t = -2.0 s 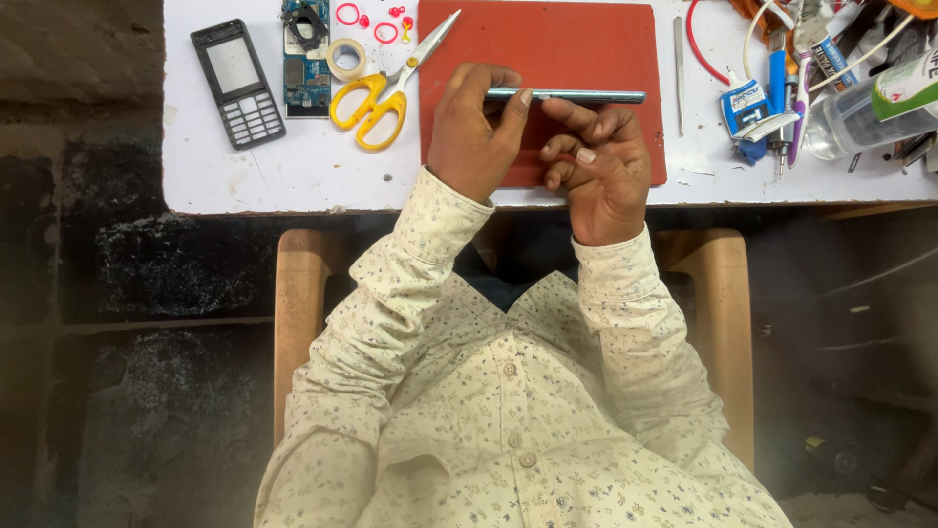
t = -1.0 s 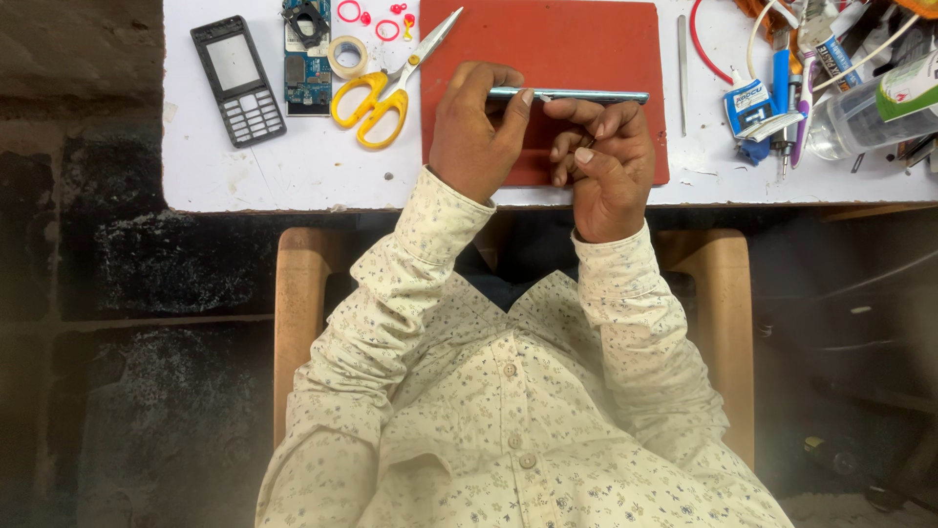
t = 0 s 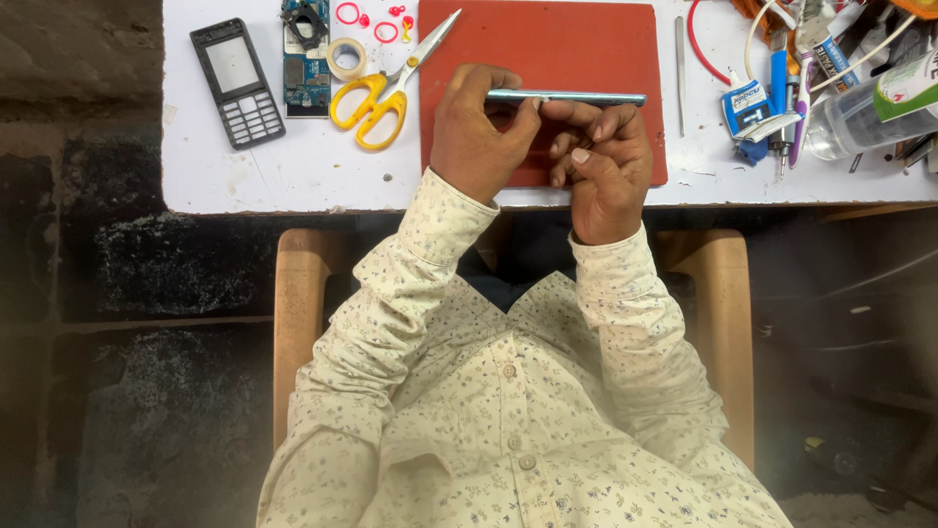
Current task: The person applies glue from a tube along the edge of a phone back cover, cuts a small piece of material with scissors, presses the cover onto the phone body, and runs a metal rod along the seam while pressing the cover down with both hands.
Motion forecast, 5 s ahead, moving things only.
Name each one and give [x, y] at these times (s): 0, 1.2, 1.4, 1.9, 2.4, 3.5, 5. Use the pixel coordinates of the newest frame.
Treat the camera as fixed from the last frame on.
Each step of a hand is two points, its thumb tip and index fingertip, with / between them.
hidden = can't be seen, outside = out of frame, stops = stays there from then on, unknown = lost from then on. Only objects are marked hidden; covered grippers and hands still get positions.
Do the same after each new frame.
right hand: [578, 149]/[606, 135] [592, 142]/[623, 133] [565, 121]/[622, 116] [542, 94]/[610, 93] [552, 91]/[617, 90] [554, 93]/[610, 82] [561, 91]/[600, 76]

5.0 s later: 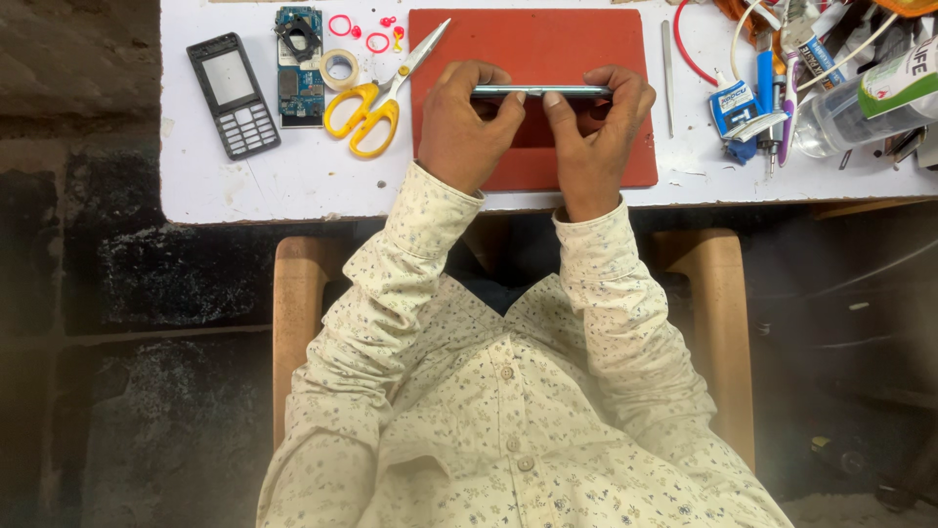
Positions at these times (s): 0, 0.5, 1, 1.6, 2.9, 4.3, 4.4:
left hand: [519, 95]/[501, 85] [524, 103]/[500, 93] [525, 103]/[499, 91] [532, 101]/[502, 88] [524, 78]/[518, 75] [523, 83]/[518, 67] [526, 86]/[519, 67]
right hand: [552, 95]/[590, 80] [536, 105]/[591, 87] [552, 104]/[590, 88] [565, 94]/[587, 83] [562, 81]/[584, 73] stops

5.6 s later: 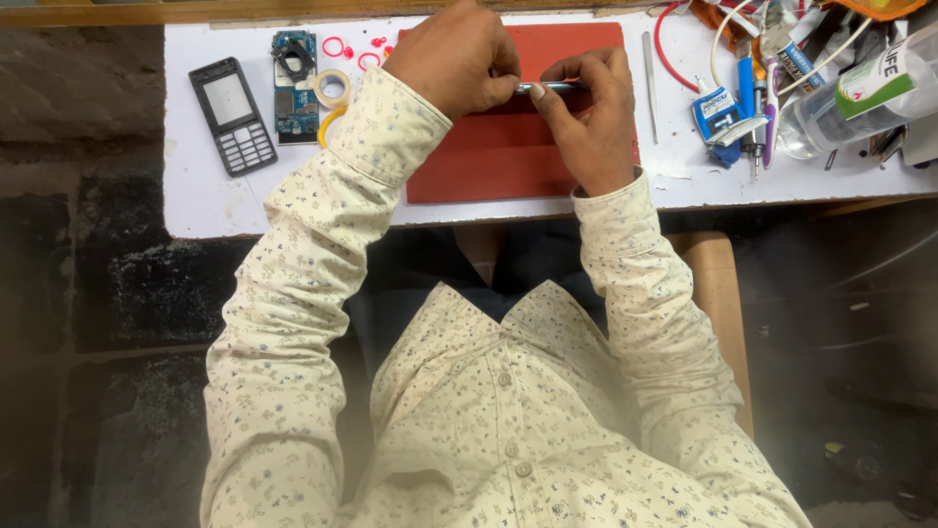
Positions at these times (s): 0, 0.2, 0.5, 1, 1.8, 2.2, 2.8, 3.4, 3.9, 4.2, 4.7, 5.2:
light blue smartphone: [526, 87] [526, 84] [525, 83] [527, 83] [529, 80] [522, 84] [519, 93] [527, 103] [524, 105] [526, 104] [542, 97] [541, 98]
left hand: [504, 85]/[502, 81] [505, 81]/[499, 80] [500, 78]/[491, 84] [511, 80]/[501, 81] [512, 82]/[501, 78] [503, 99]/[500, 82] [506, 102]/[504, 89] [523, 103]/[508, 99] [510, 118]/[506, 105] [511, 118]/[508, 105] [512, 110]/[516, 95] [516, 108]/[509, 82]
right hand: [531, 86]/[550, 81] [532, 84]/[550, 79] [532, 84]/[550, 79] [531, 83]/[549, 80] [530, 79]/[548, 76] [531, 87]/[547, 77] [517, 100]/[530, 87] [520, 112]/[534, 97] [536, 111]/[537, 107] [544, 123]/[537, 113] [652, 96]/[667, 87] [644, 82]/[654, 80]

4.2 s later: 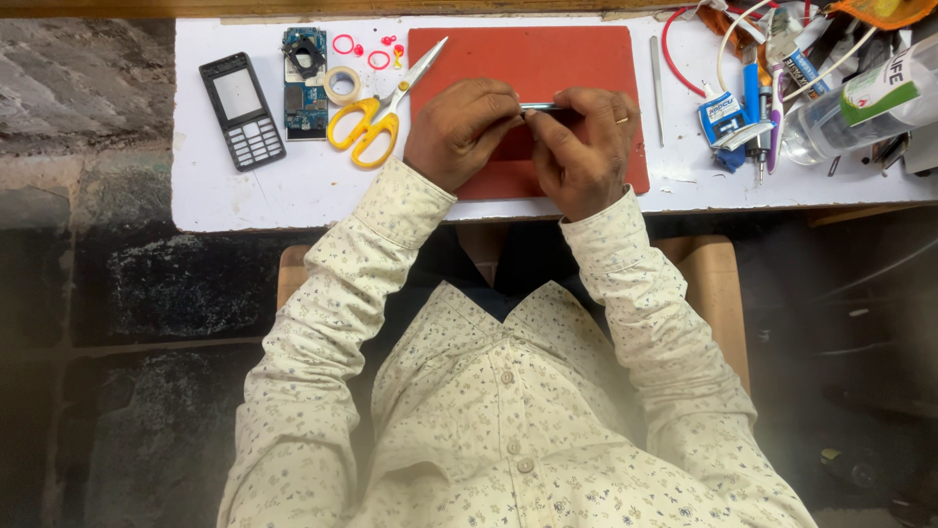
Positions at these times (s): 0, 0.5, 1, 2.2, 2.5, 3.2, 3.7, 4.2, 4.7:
light blue smartphone: [533, 106] [549, 98] [549, 99] [552, 108] stops
left hand: [518, 119]/[516, 106] [519, 111]/[524, 96] [523, 109]/[517, 83] [523, 121]/[522, 98] stops
right hand: [550, 124]/[544, 114] [657, 100]/[673, 92] [649, 86]/[660, 84] [544, 113]/[531, 131] stops

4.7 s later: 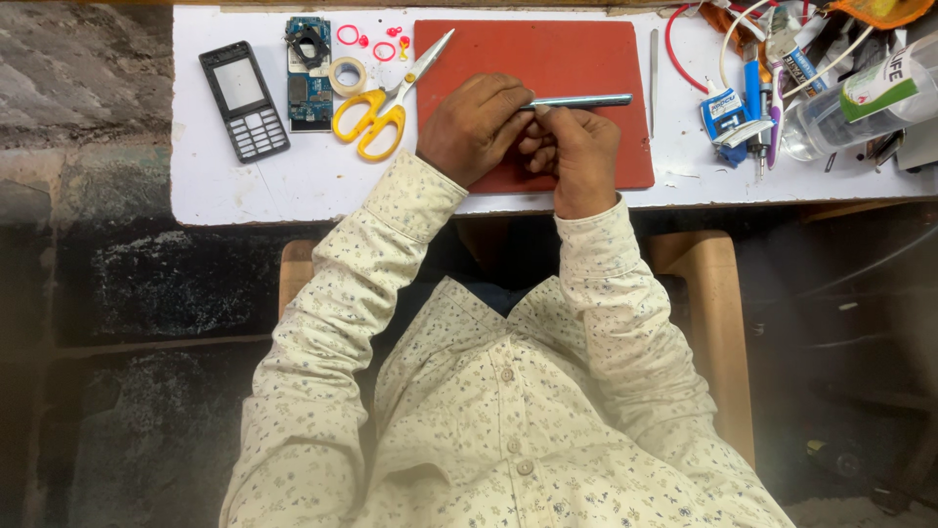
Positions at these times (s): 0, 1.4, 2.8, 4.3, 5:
thin metal rod: [654, 84] [649, 80] hidden [609, 122] [615, 120]
right hand: [548, 107]/[536, 124] [642, 88]/[668, 79] [670, 67]/[680, 55] [569, 102]/[575, 100] [575, 101]/[581, 99]

